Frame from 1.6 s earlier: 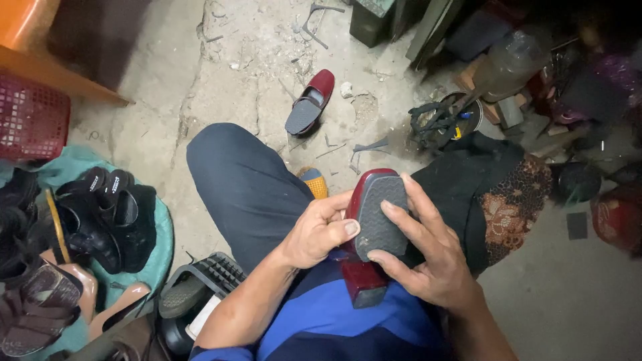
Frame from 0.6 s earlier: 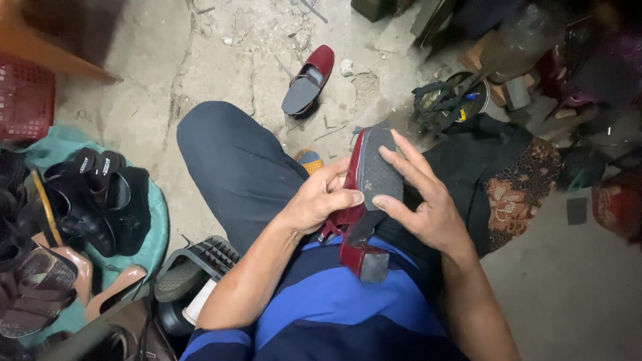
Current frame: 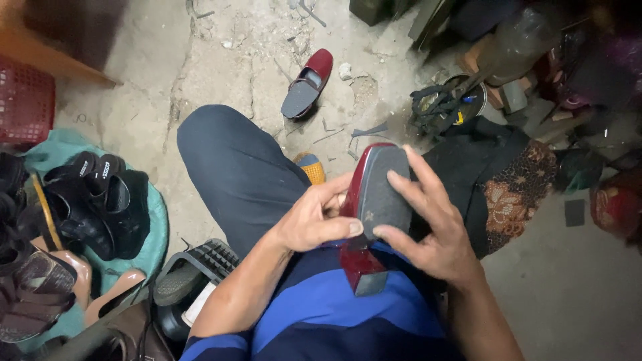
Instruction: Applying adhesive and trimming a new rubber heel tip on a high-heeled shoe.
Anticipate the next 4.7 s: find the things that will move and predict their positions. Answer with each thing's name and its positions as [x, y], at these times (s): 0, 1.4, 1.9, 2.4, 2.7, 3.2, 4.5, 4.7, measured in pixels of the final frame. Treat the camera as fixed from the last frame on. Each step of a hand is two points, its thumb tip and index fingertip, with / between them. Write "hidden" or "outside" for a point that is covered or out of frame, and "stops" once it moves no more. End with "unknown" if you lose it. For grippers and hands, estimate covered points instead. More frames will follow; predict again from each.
red patent high-heeled shoe: [363, 221] [368, 219] [367, 215] [369, 222] [376, 232] [381, 249] [369, 207] [371, 211]
gray rubber sole piece: [385, 192] [386, 185] [388, 173] [394, 187] [402, 209] [405, 252] [371, 161] [377, 165]
left hand: [362, 226]/[383, 179] [361, 201]/[384, 173] [370, 200]/[389, 166] [378, 224]/[395, 170] [381, 252]/[406, 183] [365, 280]/[404, 223] [372, 174]/[373, 166] [377, 181]/[372, 166]
right hand: [380, 230]/[392, 178] [376, 228]/[390, 166] [377, 212]/[388, 154] [378, 232]/[401, 169] [377, 257]/[413, 193] [371, 273]/[377, 275] [376, 214]/[401, 162] [373, 212]/[406, 162]

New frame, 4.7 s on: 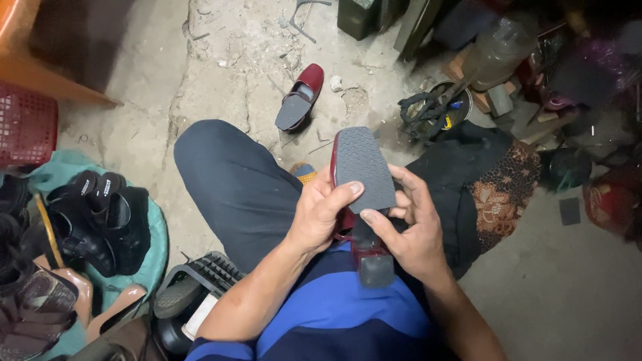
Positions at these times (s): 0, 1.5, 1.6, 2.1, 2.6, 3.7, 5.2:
red patent high-heeled shoe: [359, 213] [373, 215] [372, 214] [366, 216] [364, 222] [389, 167] [419, 178]
gray rubber sole piece: [363, 168] [400, 190] [399, 188] [393, 186] [391, 194] [401, 161] hidden
left hand: [363, 183]/[358, 170] [392, 204]/[401, 181] [392, 202]/[399, 185] [367, 188]/[392, 176] [366, 203]/[390, 185] [385, 190]/[384, 144] [410, 239]/[430, 207]
right hand: [362, 214]/[391, 165] [381, 227]/[402, 167] [382, 223]/[399, 164] [378, 220]/[391, 160] [373, 233]/[392, 169] [409, 216]/[405, 165] [420, 176]/[431, 154]

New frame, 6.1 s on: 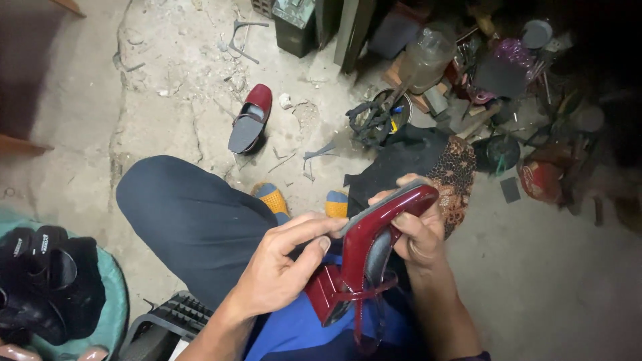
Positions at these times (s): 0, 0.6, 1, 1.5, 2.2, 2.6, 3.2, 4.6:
red patent high-heeled shoe: [367, 251] [425, 215] [410, 205] [407, 199] [386, 191] [367, 183] [344, 181] [349, 233]
gray rubber sole piece: [381, 203] [447, 170] [431, 168] [421, 163] [402, 154] [389, 148] [371, 161] [371, 199]
left hand: [325, 238]/[347, 225] [236, 135]/[240, 126] [202, 69]/[205, 72] [196, 98]/[194, 109] [229, 157]/[228, 163] [235, 145]/[236, 148] [206, 141]/[204, 140] [279, 226]/[286, 208]
right hand: [394, 216]/[402, 183] [454, 187]/[465, 165] [438, 183]/[449, 167] [432, 173]/[436, 157] [408, 169]/[417, 157] [393, 164]/[404, 143] [374, 178]/[381, 151] [374, 219]/[390, 191]

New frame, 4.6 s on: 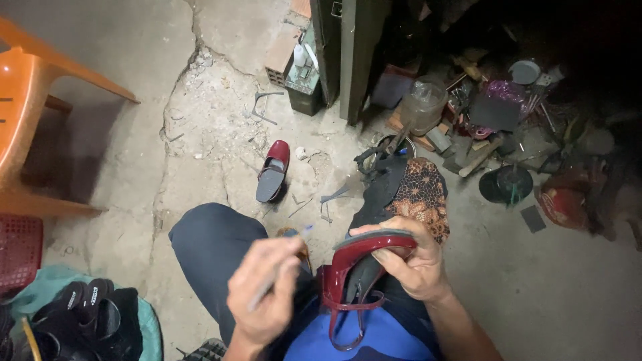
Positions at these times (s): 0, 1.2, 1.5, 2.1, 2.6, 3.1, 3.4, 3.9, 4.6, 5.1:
red patent high-heeled shoe: [356, 266] [387, 256] [389, 258] [375, 270] [369, 276] [365, 276] [366, 269] [308, 252] [314, 244] [311, 245]
gray rubber sole piece: [373, 235] [387, 236] [392, 230] [379, 214] [375, 223] [371, 221] [368, 218] [298, 206] [305, 193] [301, 192]
thin blue-tipped pen: [278, 269] [382, 280] [373, 275] [327, 260] [337, 264] [332, 263] [294, 290] [205, 276] [233, 243] hidden
left hand: [293, 261]/[299, 246] [384, 284]/[392, 266] [376, 282]/[384, 262] [335, 256]/[342, 248] [336, 265]/[351, 247] [326, 261]/[346, 247] [307, 269]/[314, 264] [212, 272]/[215, 266] [234, 232]/[238, 228] [237, 227]/[246, 224]
right hand: [378, 253]/[387, 227] [396, 251]/[402, 229] [395, 252]/[408, 223] [391, 235]/[393, 201] [374, 251]/[376, 217] [373, 247]/[376, 213] [381, 234]/[384, 201] [310, 217]/[310, 183] [312, 210]/[315, 178] [308, 210]/[311, 179]

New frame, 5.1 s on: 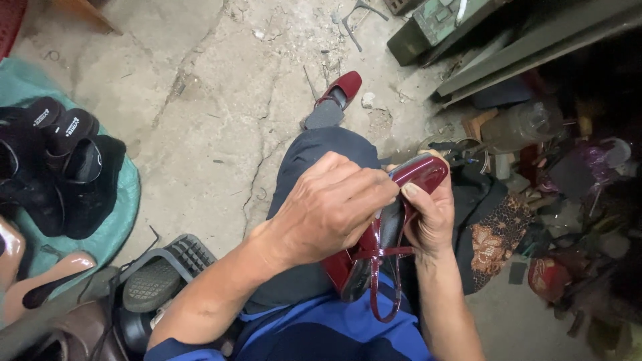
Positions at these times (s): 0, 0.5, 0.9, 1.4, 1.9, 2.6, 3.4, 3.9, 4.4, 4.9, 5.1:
red patent high-heeled shoe: [385, 223] [385, 219] [384, 218] [383, 216] [384, 214] [390, 244] [433, 262] [509, 226] [489, 186] [494, 177] [487, 167]
gray rubber sole piece: [406, 163] [399, 165] [394, 166] [391, 166] [390, 166] [409, 199] [437, 238] [558, 192] [515, 152] [515, 145] [517, 142]
thin blue-tipped pen: hidden hidden hidden hidden hidden hidden [432, 307] [390, 183] [393, 74] [424, 28] [424, 28]
left hand: [377, 189]/[390, 191] [363, 199]/[370, 208] [364, 212]/[368, 217] [368, 217]/[368, 221] [366, 217]/[372, 218] [383, 260]/[379, 246] [462, 330]/[469, 311] [408, 205]/[414, 182] [404, 72]/[401, 76] [437, 30]/[432, 14] [456, 86]/[450, 95]
right hand: [406, 188]/[424, 155] [406, 186]/[422, 154] [404, 185]/[420, 153] [402, 183]/[418, 151] [402, 181]/[416, 149] [415, 215]/[432, 183] [435, 258]/[453, 236] [555, 213]/[588, 196] [518, 171]/[536, 155] [512, 160]/[532, 143] [515, 159]/[532, 146]

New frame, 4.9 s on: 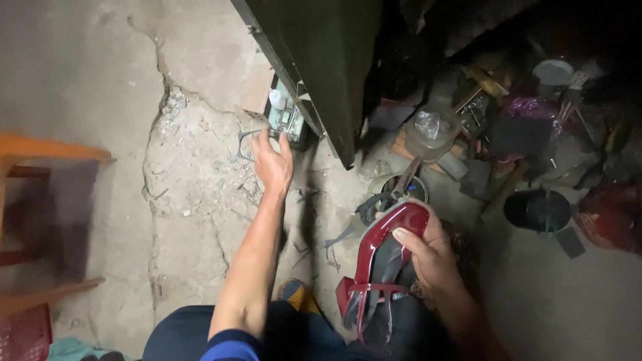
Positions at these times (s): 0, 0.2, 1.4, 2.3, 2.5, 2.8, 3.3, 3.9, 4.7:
red patent high-heeled shoe: [381, 263] [378, 248] [322, 211] stops
gray rubber sole piece: [386, 214] [393, 202] [407, 221] [426, 218] [422, 220] [412, 250] [383, 317] [359, 335] [358, 342]
scissors with black wrapped handles: [389, 196] [389, 196] [389, 196] [388, 219] [345, 270] [318, 346] outside outside [325, 357]
left hand: [284, 139]/[272, 131] [303, 199]/[314, 196] [309, 228]/[309, 217] [383, 230]/[375, 220] [361, 280]/[351, 266] outside/[330, 359] outside outside outside
right hand: [390, 233]/[402, 198] [399, 221]/[411, 194] [434, 215]/[427, 205] [430, 224]/[438, 208] [430, 226]/[435, 216] [414, 261]/[419, 234] [374, 335]/[381, 295] [343, 350]/[356, 317] [338, 353]/[357, 323]

